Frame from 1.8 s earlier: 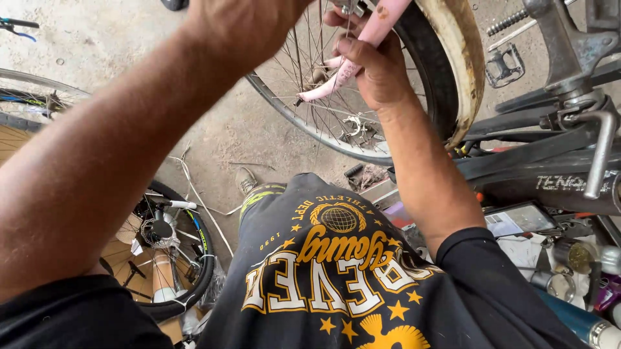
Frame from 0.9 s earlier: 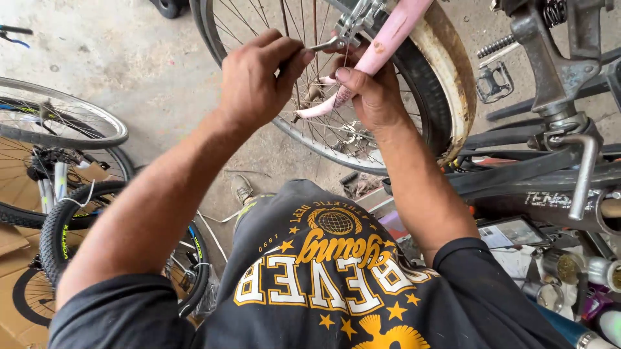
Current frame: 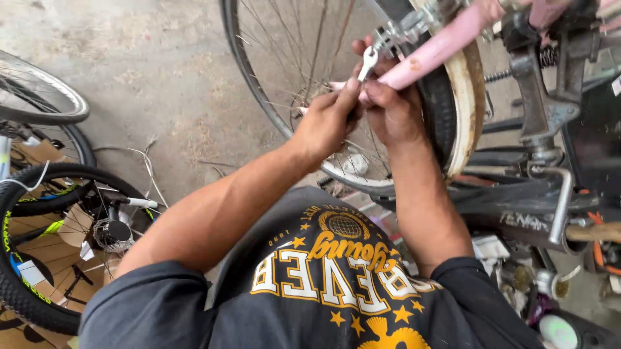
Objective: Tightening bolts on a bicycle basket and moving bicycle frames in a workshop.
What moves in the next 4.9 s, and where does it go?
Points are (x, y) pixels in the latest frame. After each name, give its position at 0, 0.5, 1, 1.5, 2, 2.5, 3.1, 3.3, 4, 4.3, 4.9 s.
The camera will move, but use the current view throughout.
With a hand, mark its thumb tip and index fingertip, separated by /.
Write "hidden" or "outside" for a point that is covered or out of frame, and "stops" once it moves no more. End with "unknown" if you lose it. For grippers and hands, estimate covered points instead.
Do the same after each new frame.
small silver wrench: (365, 70) (357, 49) (362, 66) (351, 58) (354, 55) (364, 70) (345, 60) (355, 43) (352, 43) (351, 40) (368, 47)
left hand: (352, 81)/(349, 115) (359, 45)/(323, 31) (353, 76)/(356, 97) (344, 59)/(314, 66) (357, 49)/(316, 47) (354, 78)/(361, 88) (347, 82)/(337, 82) (373, 65)/(359, 81) (384, 55)/(377, 75) (378, 54)/(373, 70) (374, 60)/(356, 75)
right hand: (370, 87)/(368, 44) (365, 88)/(364, 49) (370, 92)/(368, 48) (376, 91)/(367, 50) (369, 88)/(370, 60) (365, 97)/(360, 68) (385, 100)/(365, 64) (382, 94)/(375, 68) (379, 94)/(370, 51) (381, 92)/(367, 50) (367, 94)/(373, 52)

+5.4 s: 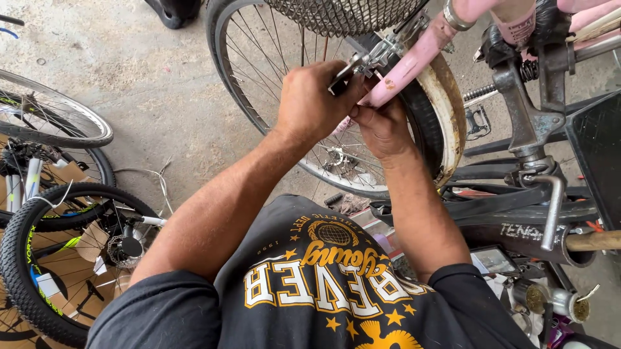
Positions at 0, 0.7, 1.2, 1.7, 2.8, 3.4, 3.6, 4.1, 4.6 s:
small silver wrench: (343, 75) (352, 74) (364, 93) (357, 86) (349, 84) (285, 26) (287, 18) (313, 24) (322, 43)
pink bicycle with wire basket: (417, 58) (417, 58) (417, 58) (417, 58) (417, 58) (417, 58) (417, 58) (413, 63) (401, 67)
left hand: (359, 78)/(347, 83) (360, 80)/(352, 79) (365, 84)/(351, 83) (361, 87)/(348, 83) (339, 95)/(345, 88) (342, 72)/(327, 81) (338, 60)/(321, 79) (339, 75)/(335, 85) (332, 74)/(336, 80)
right hand: (351, 111)/(354, 75) (352, 112)/(354, 79) (352, 114)/(353, 85) (354, 112)/(353, 80) (354, 111)/(352, 61) (357, 111)/(349, 80) (358, 107)/(348, 79) (376, 90)/(364, 79) (363, 104)/(376, 79)

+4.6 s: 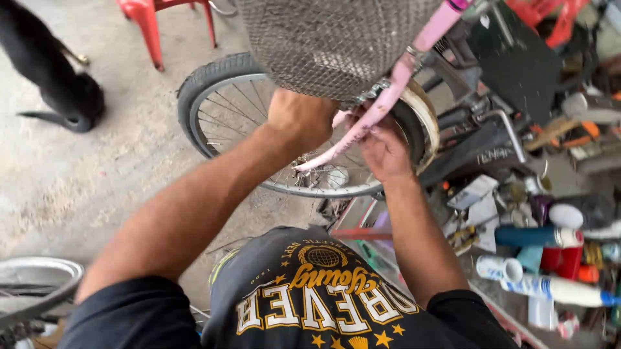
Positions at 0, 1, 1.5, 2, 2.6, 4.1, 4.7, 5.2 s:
small silver wrench: (314, 97) (337, 115) (281, 80) (322, 116) (337, 112) (333, 115) (333, 118) (335, 111)
left hand: (337, 117)/(336, 118) (345, 115)/(344, 133) (329, 115)/(327, 124) (322, 117)/(315, 130) (339, 117)/(341, 116) (340, 124)/(321, 130) (344, 120)/(334, 119) (339, 118)/(317, 124)
right hand: (370, 127)/(366, 104) (342, 120)/(349, 99) (344, 115)/(353, 102) (354, 123)/(359, 99) (358, 114)/(357, 109) (344, 119)/(347, 120) (345, 115)/(350, 118) (344, 126)/(347, 125)

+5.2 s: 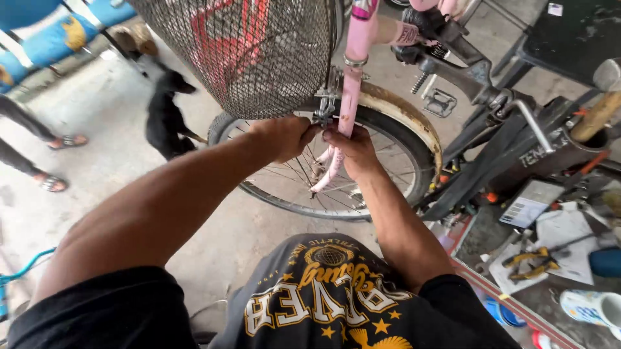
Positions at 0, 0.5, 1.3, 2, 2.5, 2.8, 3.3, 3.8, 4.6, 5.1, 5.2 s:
small silver wrench: (314, 124) hidden hidden (216, 187) (329, 251) (334, 239) (315, 138) (333, 118) (341, 124) (333, 154) (335, 136)
pink bicycle with wire basket: (349, 97) (349, 95) (339, 139) (309, 138) (342, 150) (373, 161) (319, 95) (336, 77) stops
left hand: (316, 128)/(303, 138) (319, 142)/(302, 146) (214, 158)/(205, 172) (228, 185)/(209, 208) (340, 257)/(337, 243) (329, 242)/(332, 241) (308, 144)/(314, 140) (324, 119)/(319, 121) (326, 121)/(322, 129) (331, 156)/(326, 170) (324, 152)/(316, 152)
right hand: (323, 135)/(327, 134) (322, 137)/(326, 131) (345, 149)/(361, 126) unknown

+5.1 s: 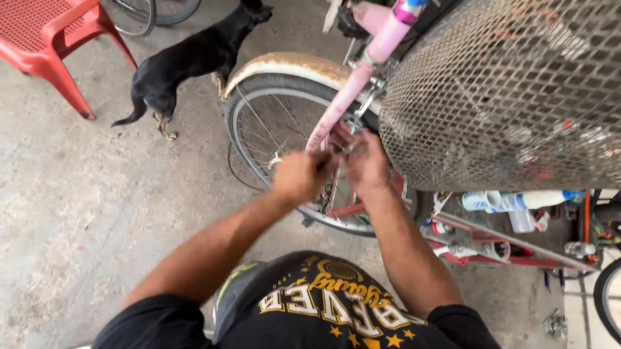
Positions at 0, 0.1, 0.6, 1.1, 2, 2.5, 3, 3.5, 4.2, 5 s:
small silver wrench: (335, 155) (329, 136) (338, 122) (349, 141) (344, 143) (351, 141) (343, 134) (344, 119) (328, 136) (342, 123)
left hand: (337, 159)/(328, 172) (322, 155)/(311, 156) (329, 126)/(313, 129) (343, 146)/(346, 166) (343, 148)/(340, 170) (346, 147)/(345, 167) (338, 136)/(327, 149) (328, 124)/(322, 135) (321, 145)/(318, 150) (321, 133)/(318, 138)
right hand: (364, 126)/(354, 137) (368, 126)/(357, 138) (364, 127)/(345, 125) (366, 125)/(343, 123) (367, 125)/(346, 121) (369, 133)/(348, 127) (370, 127)/(352, 127) (366, 121)/(359, 135) (367, 123)/(347, 119) (367, 121)/(348, 120)

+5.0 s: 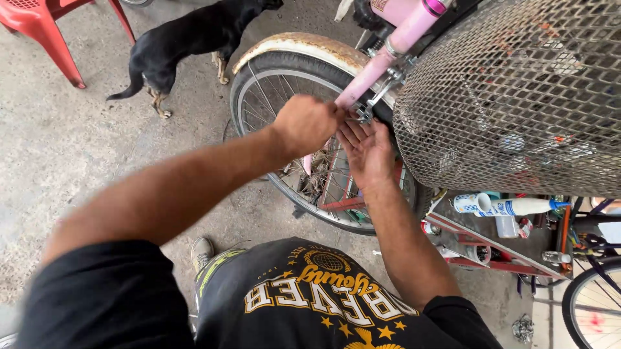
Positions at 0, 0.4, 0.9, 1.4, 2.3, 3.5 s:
small silver wrench: (351, 117) (354, 124) (357, 132) (343, 144) (359, 133) (346, 123)
left hand: (330, 125)/(326, 129) (336, 112)/(327, 120) (354, 139)/(352, 149) (339, 136)/(328, 155) (353, 138)/(352, 153) (341, 122)/(315, 125)
right hand: (376, 118)/(357, 115) (376, 117)/(361, 117) (380, 116)/(355, 111) (381, 122)/(355, 119) (369, 109)/(342, 110) (373, 114)/(354, 119)

